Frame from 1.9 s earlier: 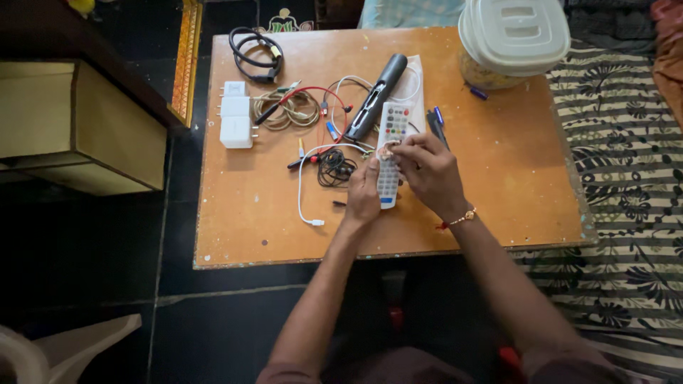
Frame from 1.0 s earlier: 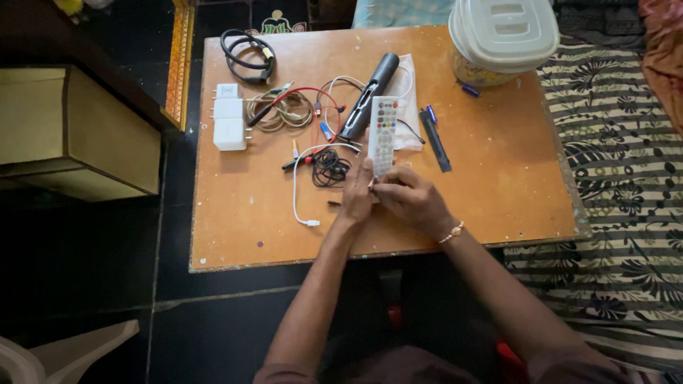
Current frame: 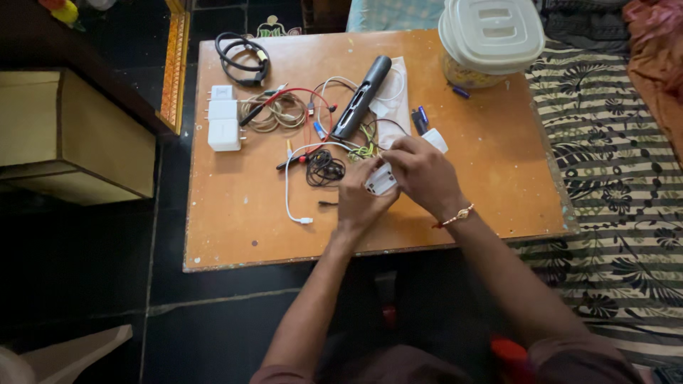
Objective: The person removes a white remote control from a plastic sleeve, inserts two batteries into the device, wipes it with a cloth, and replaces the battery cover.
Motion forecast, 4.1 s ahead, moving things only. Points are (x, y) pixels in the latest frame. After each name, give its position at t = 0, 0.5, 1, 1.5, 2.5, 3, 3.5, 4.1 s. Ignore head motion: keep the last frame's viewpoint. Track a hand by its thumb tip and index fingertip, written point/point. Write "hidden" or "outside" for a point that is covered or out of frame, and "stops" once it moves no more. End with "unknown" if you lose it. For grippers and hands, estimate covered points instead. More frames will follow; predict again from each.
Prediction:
pink patterned cloth: (382, 159) (381, 165) (376, 173) (401, 160) (391, 148) (388, 169) (418, 171) (453, 147)
left hand: (398, 183)/(382, 153) (388, 172)/(360, 154) (390, 177)/(375, 155) (387, 181)/(381, 151) (390, 179)/(378, 153) (398, 179)/(395, 153) (409, 176)/(395, 146) (396, 181)/(376, 158)
right hand: (394, 160)/(388, 155) (370, 185)/(363, 178) (386, 183)/(373, 174) (384, 189)/(370, 180) (383, 190)/(369, 185) (406, 176)/(394, 166) (421, 185)/(412, 174) (460, 140)/(462, 131)

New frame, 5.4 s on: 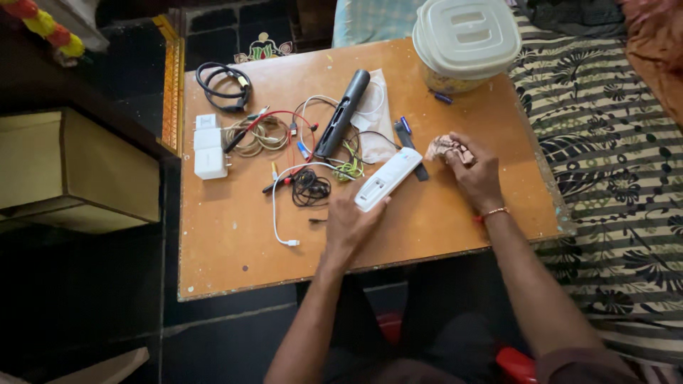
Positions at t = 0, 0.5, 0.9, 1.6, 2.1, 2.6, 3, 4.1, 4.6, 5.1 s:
white remote control: (388, 179) (385, 176) (384, 177) (381, 173) (379, 175) (380, 175) (380, 173) (376, 172) (371, 166) (377, 168)
pink patterned cloth: (448, 150) (382, 177) (389, 160) (347, 192) (370, 200) (362, 207) (360, 217) (395, 174) (453, 137) (459, 173)
left hand: (387, 200)/(371, 177) (382, 199)/(368, 172) (381, 203)/(366, 172) (366, 197)/(361, 174) (374, 200)/(359, 174) (371, 199)/(359, 173) (369, 197)/(358, 173) (372, 194)/(357, 173) (370, 193)/(350, 167) (373, 196)/(356, 167)
right hand: (449, 150)/(455, 131) (395, 184)/(385, 174) (400, 172)/(388, 159) (358, 203)/(350, 193) (378, 187)/(373, 179) (364, 203)/(364, 194) (361, 208)/(360, 196) (404, 163)/(399, 151) (454, 135)/(465, 115) (445, 119)/(446, 112)

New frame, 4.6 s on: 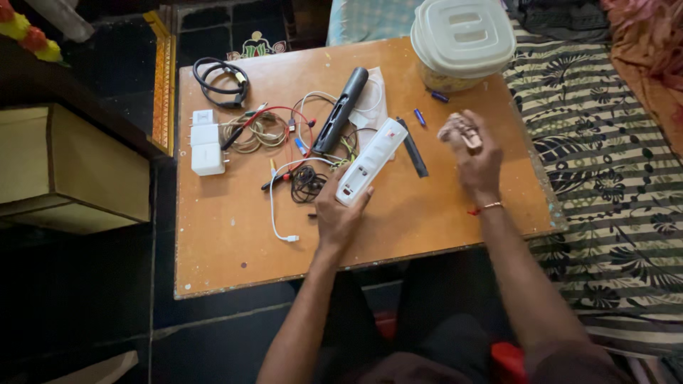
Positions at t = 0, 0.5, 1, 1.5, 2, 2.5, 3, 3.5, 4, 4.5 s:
white remote control: (371, 162) (378, 164) (380, 165) (378, 161) (380, 161) (384, 156) (387, 158) (388, 162) (388, 160) (382, 162)
pink patterned cloth: (459, 130) (455, 175) stops
blue battery: (419, 117) (419, 117) (440, 108) (429, 120) (453, 116) (443, 122) (440, 121) (446, 120) (450, 131) (435, 135)
left hand: (370, 189)/(350, 164) (374, 192)/(356, 163) (373, 193)/(357, 164) (373, 190)/(356, 161) (377, 184)/(359, 163) (381, 178)/(364, 156) (378, 188)/(366, 154) (383, 189)/(368, 160) (382, 189)/(367, 158) (379, 191)/(362, 157)
right hand: (453, 133)/(464, 113) (443, 117)/(444, 110) (443, 105)/(436, 95) (435, 117)/(431, 108) (460, 116)/(458, 103) (448, 122)/(444, 106) (445, 123)/(445, 107) (444, 123)/(443, 107) (457, 116)/(443, 114) (434, 122)/(429, 128)

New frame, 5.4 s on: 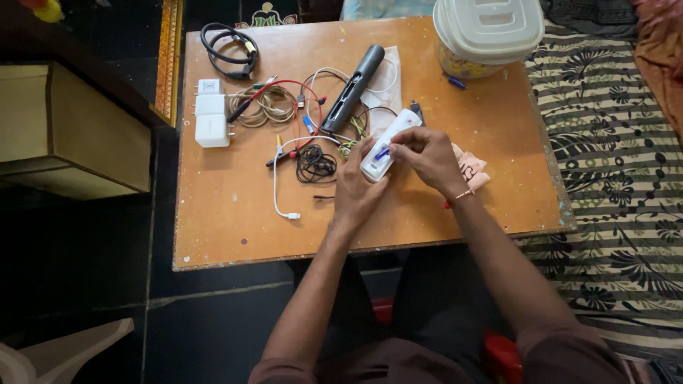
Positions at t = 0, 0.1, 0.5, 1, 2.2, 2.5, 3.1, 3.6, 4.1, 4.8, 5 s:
blue battery: (456, 82) (456, 82) (456, 82) (456, 82) (456, 82) (456, 82) (451, 95) (439, 117) (424, 138) (386, 157) (388, 154)
right hand: (394, 148)/(393, 144) (393, 149)/(392, 144) (392, 154)/(391, 144) (392, 152)/(392, 146) (409, 147)/(405, 139) (425, 119)/(421, 109) (450, 100)/(453, 95) (449, 122)/(444, 113) (433, 133)/(426, 127) (385, 167)/(386, 154) (386, 165)/(394, 133)

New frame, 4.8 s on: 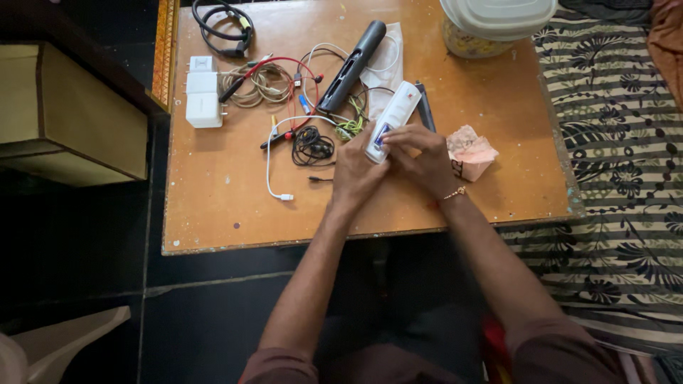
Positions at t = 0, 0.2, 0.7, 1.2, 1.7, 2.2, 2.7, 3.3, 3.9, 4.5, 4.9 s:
pink patterned cloth: (471, 154) (471, 154) (471, 154) (450, 148) (439, 151) (431, 149) (375, 127) (374, 121) (371, 134) (383, 124) (379, 126)
right hand: (385, 149)/(386, 135) (386, 147)/(395, 114) (407, 123)/(412, 111) (457, 154)/(475, 130) (450, 156)/(455, 140) (447, 173)/(441, 151) (393, 147)/(385, 131) (384, 143)/(384, 129) (382, 151)/(379, 137) (388, 143)/(391, 124) (384, 140)/(384, 129)

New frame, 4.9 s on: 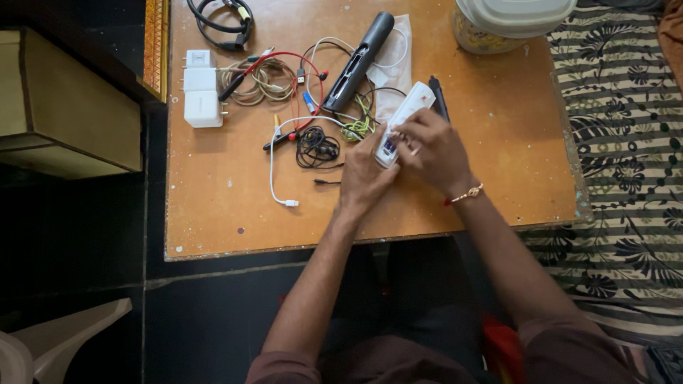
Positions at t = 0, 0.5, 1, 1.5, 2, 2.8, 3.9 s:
white remote control: (406, 123) (405, 126) (396, 117) (406, 123) (400, 122) (424, 148) (397, 137)
pink patterned cloth: (406, 141) (406, 146) (465, 130) (468, 136) (471, 135) (467, 140) (454, 141)
left hand: (395, 164)/(384, 122) (392, 164)/(384, 124) (390, 155)/(371, 116) (397, 160)/(380, 123) (393, 161)/(377, 121) (406, 182)/(402, 140) (391, 169)/(378, 134)
right hand: (396, 143)/(396, 131) (394, 145)/(395, 136) (463, 124)/(468, 109) (467, 126)/(469, 121) (492, 120)/(488, 117) (461, 138)/(462, 128) (455, 140)/(456, 135)

